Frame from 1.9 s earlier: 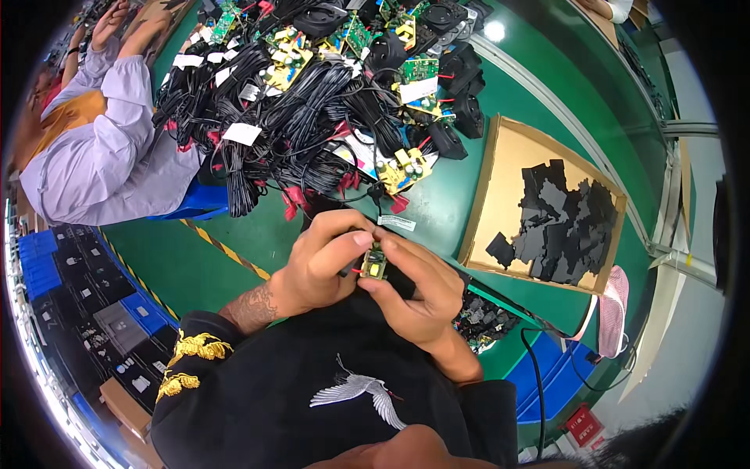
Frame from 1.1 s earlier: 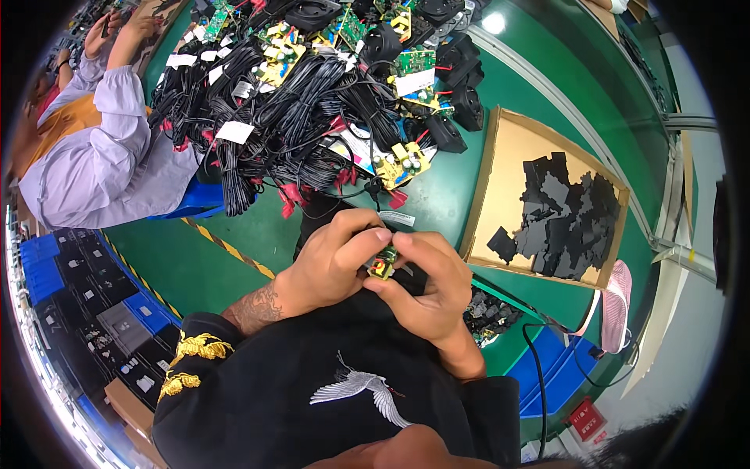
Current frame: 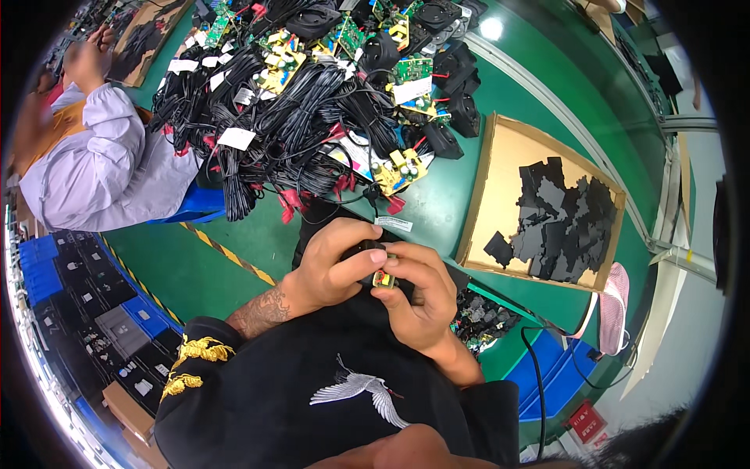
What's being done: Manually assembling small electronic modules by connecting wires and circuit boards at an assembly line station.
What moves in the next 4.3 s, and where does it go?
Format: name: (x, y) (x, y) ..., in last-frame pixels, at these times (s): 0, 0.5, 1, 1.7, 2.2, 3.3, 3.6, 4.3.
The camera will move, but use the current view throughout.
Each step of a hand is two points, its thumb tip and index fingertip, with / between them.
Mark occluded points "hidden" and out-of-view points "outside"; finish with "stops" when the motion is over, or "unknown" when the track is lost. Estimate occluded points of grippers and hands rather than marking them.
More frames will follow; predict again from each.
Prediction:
circuit board module with black housing and cable: (382, 274) (384, 275) (381, 271) (371, 272) (376, 274) hidden outside outside
left hand: (378, 259)/(383, 253) (390, 272)/(379, 261) (399, 287)/(386, 257) (389, 290)/(380, 250) (379, 285)/(389, 252) unknown
right hand: (370, 290)/(387, 262) (373, 281)/(391, 272) (375, 287)/(391, 263) (381, 310)/(383, 261) (408, 295)/(414, 263) (505, 250)/(508, 237) (497, 252)/(497, 238) (495, 250)/(495, 238)

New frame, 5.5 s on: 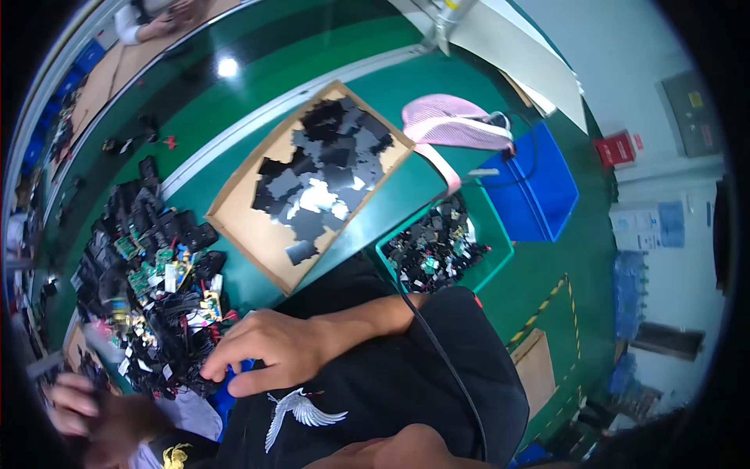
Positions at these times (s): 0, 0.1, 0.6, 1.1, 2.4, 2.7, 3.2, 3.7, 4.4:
circuit board module with black housing and cable: (96, 413) outside (248, 419) (230, 304) (238, 373) (183, 352) (196, 279) (213, 273) (214, 275)
thin black insulating sheet: hidden hidden hidden hidden hidden (290, 178) (250, 200) (212, 288) (218, 293)
right hand: (240, 391)/(204, 360) (260, 364)/(199, 305) (292, 358)/(263, 337) (260, 350)/(275, 333) (245, 320)/(228, 303) (283, 181)/(277, 165) (269, 208)/(260, 185) (224, 291)/(211, 277) (227, 284)/(206, 278)

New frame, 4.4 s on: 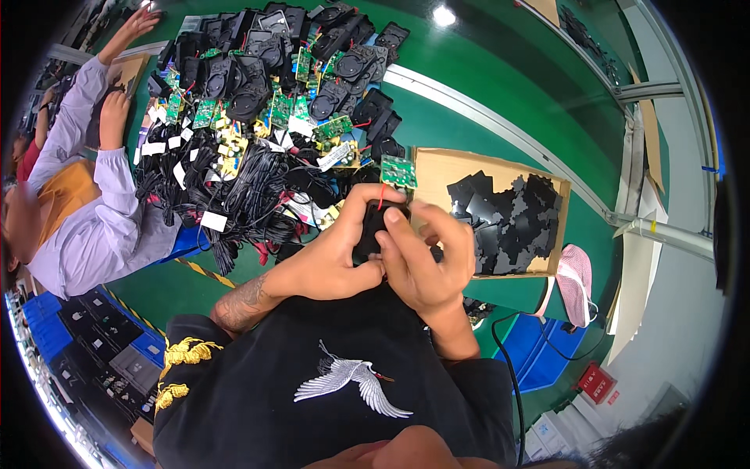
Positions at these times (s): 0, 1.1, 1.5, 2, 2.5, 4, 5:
circuit board module with black housing and cable: (384, 209) (399, 258) (368, 246) (376, 244) (380, 246) (379, 259) (370, 263)
left hand: (381, 262)/(397, 194) (365, 236)/(375, 215) (355, 221)/(360, 201) (368, 234)/(372, 213) (380, 239)/(378, 214) (378, 238)/(371, 226) (382, 242)/(361, 238)
right hand: (390, 230)/(394, 215) (387, 286)/(409, 234) (369, 275)/(389, 235) (376, 256)/(392, 223) (367, 263)/(399, 226) (368, 272)/(387, 238) (366, 281)/(373, 248)

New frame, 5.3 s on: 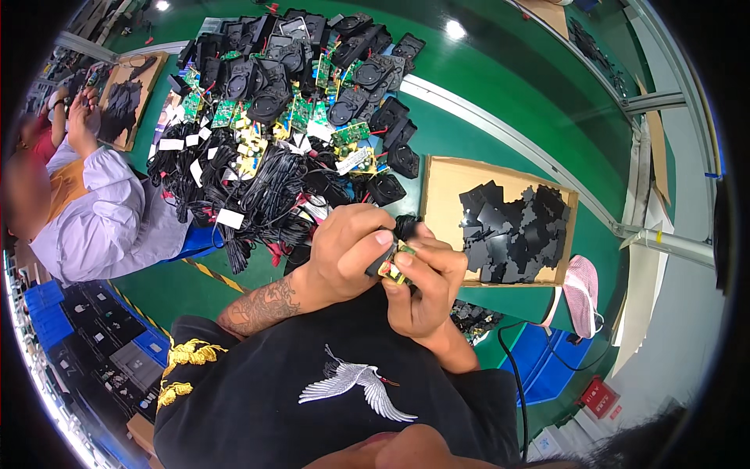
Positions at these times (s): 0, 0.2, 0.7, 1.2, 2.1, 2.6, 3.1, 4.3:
circuit board module with black housing and cable: (393, 263) (394, 257) (390, 247) (382, 248) (393, 247) (339, 287) (668, 100) outside
left hand: (397, 248)/(387, 237) (397, 255)/(392, 231) (398, 269)/(390, 223) (394, 270)/(386, 224) (422, 271)/(427, 234) (397, 341)/(434, 284) unknown
right hand: (382, 277)/(398, 256) (385, 269)/(401, 253) (387, 261)/(395, 243) (384, 275)/(391, 243) (426, 294)/(440, 249) (472, 271)/(479, 257) (456, 265)/(464, 256) (427, 277)/(434, 260)

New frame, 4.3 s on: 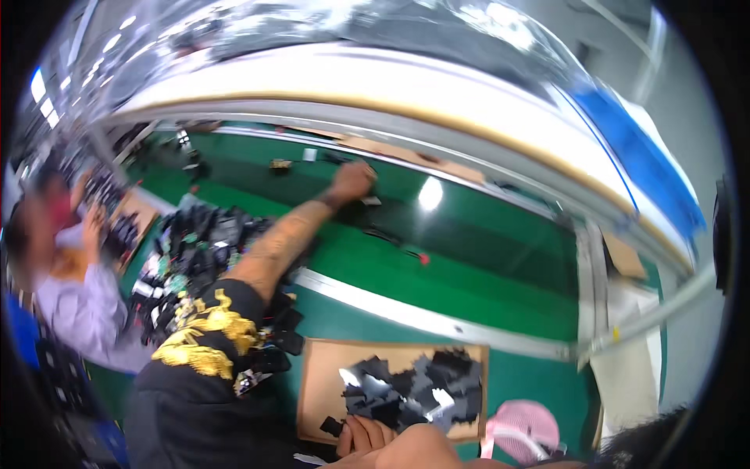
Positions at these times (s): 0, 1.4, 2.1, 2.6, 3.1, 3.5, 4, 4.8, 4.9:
circuit board module with black housing and cable: (368, 178) (267, 190) (267, 190) (267, 190) (267, 190) (267, 190) (267, 190) (267, 190) hidden
circuit board module with black housing and cable: hidden hidden hidden hidden hidden (139, 230) (74, 192) (156, 453) (169, 455)
left hand: (373, 178)/(366, 175) (67, 328)/(57, 324) unknown
right hand: (339, 440)/(345, 426) (365, 424)/(364, 420) (366, 421)/(365, 419) (365, 425)/(363, 421) (366, 425)/(366, 420) (366, 427)/(367, 420) (366, 427)/(368, 421) outside/(254, 432) outside/(245, 433)

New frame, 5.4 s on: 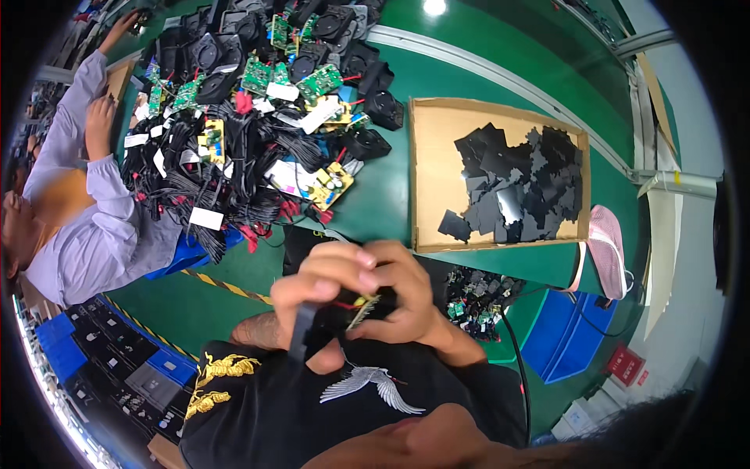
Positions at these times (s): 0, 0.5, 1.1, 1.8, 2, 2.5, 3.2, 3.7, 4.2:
circuit board module with black housing and cable: (337, 319) (396, 311) (369, 314) (377, 215) (395, 225) (400, 227) (394, 233) (392, 236) (396, 274)
thin black insulating sheet: hidden hidden hidden (485, 214) (461, 235) (402, 240) (386, 242) (384, 248) (381, 275)
left hand: (334, 384)/(323, 284) (365, 331)/(383, 299) (355, 340)/(380, 325) (388, 235)/(388, 196) (416, 263)/(403, 200) (409, 275)/(412, 207) (396, 246)/(407, 227) (392, 242)/(404, 230) (386, 278)/(399, 275)
right hand: (345, 331)/(362, 282) (408, 321)/(410, 273) (419, 323)/(418, 254) (498, 228)/(506, 224) (469, 239)/(488, 219) (419, 241)/(425, 230) (423, 254)/(427, 215) (406, 256)/(411, 227) (415, 287)/(399, 253)

